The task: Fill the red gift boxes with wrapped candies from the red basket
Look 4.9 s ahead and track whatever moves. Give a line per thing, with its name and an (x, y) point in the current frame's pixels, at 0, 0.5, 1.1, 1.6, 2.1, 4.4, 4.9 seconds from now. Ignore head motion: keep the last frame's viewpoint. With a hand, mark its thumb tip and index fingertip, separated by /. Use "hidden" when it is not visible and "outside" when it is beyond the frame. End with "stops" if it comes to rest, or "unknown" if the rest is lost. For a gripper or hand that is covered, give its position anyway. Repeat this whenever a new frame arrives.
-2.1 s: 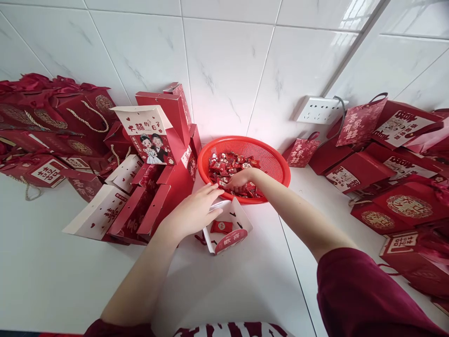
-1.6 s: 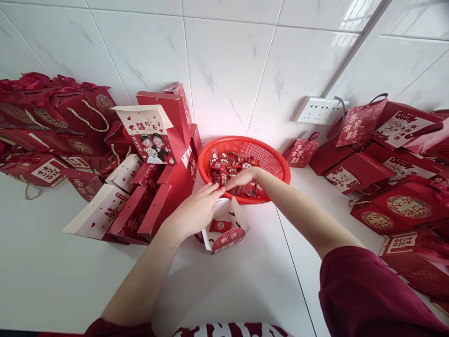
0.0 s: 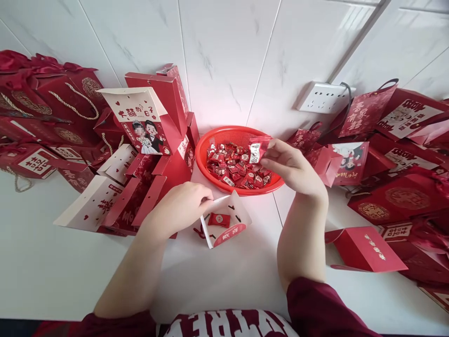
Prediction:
small red gift box with rounded flap and white double-happiness panel: (223, 223) (224, 222) (224, 223) (224, 222) (225, 214) stops
small dark red patterned candy: hidden hidden hidden (235, 165) (233, 175) hidden hidden
left hand: (214, 200)/(201, 213) (210, 201)/(197, 208) (218, 200)/(200, 211) (213, 197)/(205, 209) (229, 177)/(227, 181) (210, 187)/(224, 183) (214, 188)/(224, 183)
right hand: (261, 161)/(258, 153) (248, 164)/(247, 164) (246, 190)/(246, 180) (243, 174)/(230, 160) (237, 168)/(244, 168) (248, 171)/(251, 169) (250, 173)/(252, 171)

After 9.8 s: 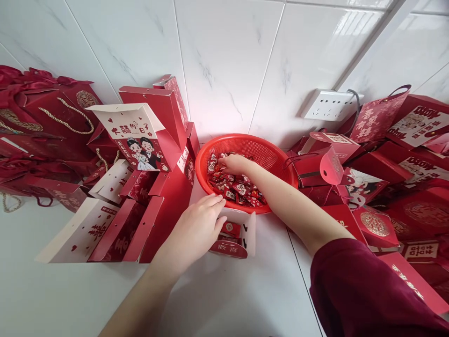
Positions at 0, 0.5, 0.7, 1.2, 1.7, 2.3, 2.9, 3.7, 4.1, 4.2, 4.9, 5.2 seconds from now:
small red gift box with rounded flap and white double-happiness panel: (230, 236) (229, 237) (228, 239) (234, 246) (234, 246) (234, 246) (241, 256) (240, 256) (239, 252) (242, 254) (246, 269) (250, 267)
red candy with white lettering and gold ends: hidden hidden (229, 176) (249, 204) (242, 194) (242, 211) hidden hidden hidden hidden hidden hidden
left hand: (224, 214)/(229, 203) (223, 215)/(227, 201) (228, 207)/(229, 201) (245, 215)/(249, 212) (238, 206)/(242, 207) (225, 217)/(225, 213) (233, 270)/(248, 232) (232, 226)/(239, 213) (237, 216)/(236, 215) (237, 219)/(237, 216) (253, 234)/(247, 233) (249, 226)/(237, 232)
right hand: (223, 173)/(220, 170) (225, 177)/(221, 171) (232, 185)/(225, 177) (264, 210)/(241, 188) (247, 182)/(234, 169) (242, 197)/(229, 192) (270, 249)/(263, 239) (251, 266)/(254, 265) (253, 272)/(252, 266) (252, 274)/(249, 259) (251, 291)/(257, 290) (247, 307)/(257, 304)

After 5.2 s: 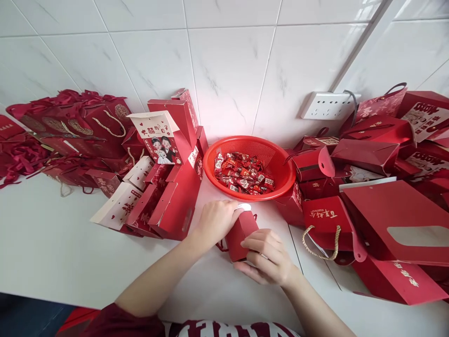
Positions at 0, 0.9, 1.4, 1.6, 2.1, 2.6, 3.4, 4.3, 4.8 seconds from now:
small red gift box with rounded flap and white double-happiness panel: (242, 234) (238, 237) (113, 188) (71, 129) (114, 153) (121, 160) (121, 154) stops
red gift box with window and white inner flap: hidden hidden hidden hidden hidden hidden (242, 164) (239, 163) (234, 159)
left hand: (245, 207)/(235, 213) (250, 263)/(245, 222) (120, 206)/(96, 154) (72, 138)/(29, 103) (120, 148)/(106, 136) (132, 156)/(119, 148) outside/(274, 315) (252, 239)/(259, 223) (244, 216)/(249, 204)
right hand: (239, 263)/(247, 262) (250, 230)/(238, 217) (268, 233)/(276, 214) (260, 235)/(264, 220) (259, 231)/(255, 221) (255, 231)/(250, 220) (249, 198)/(243, 191) (259, 165)/(255, 161) (236, 165)/(242, 147)

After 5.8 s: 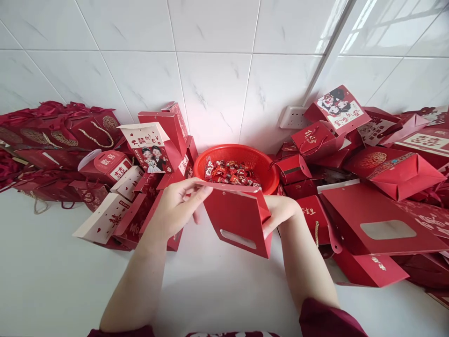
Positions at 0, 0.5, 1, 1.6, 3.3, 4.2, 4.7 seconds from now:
red gift box with window and white inner flap: (237, 218) (235, 227) (237, 233) (227, 233) (218, 222) (216, 215) (215, 210)
red and white candy packet: hidden hidden hidden hidden hidden (241, 176) (227, 179)
left hand: (212, 183)/(212, 190) (227, 205)/(214, 222) (227, 214)/(210, 219) (214, 221)/(214, 222) (207, 217)/(221, 219) (208, 203)/(218, 207) (217, 192)/(216, 189)
right hand: (263, 239)/(230, 218) (250, 215)/(237, 207) (240, 226)/(243, 219) (226, 220)/(241, 219) unknown

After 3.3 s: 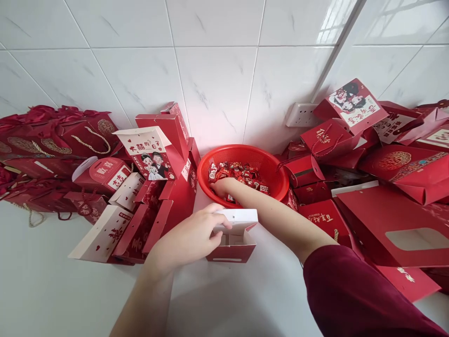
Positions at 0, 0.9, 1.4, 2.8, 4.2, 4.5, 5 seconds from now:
red gift box with window and white inner flap: (232, 239) (229, 229) stops
red and white candy packet: hidden (254, 184) (241, 189) (238, 218) hidden hidden hidden
left hand: (219, 232)/(233, 232) (218, 215)/(229, 218) (230, 205)/(228, 201) (224, 229)/(215, 227) (227, 219)/(222, 218) (225, 219)/(225, 211) (216, 187)/(222, 184)

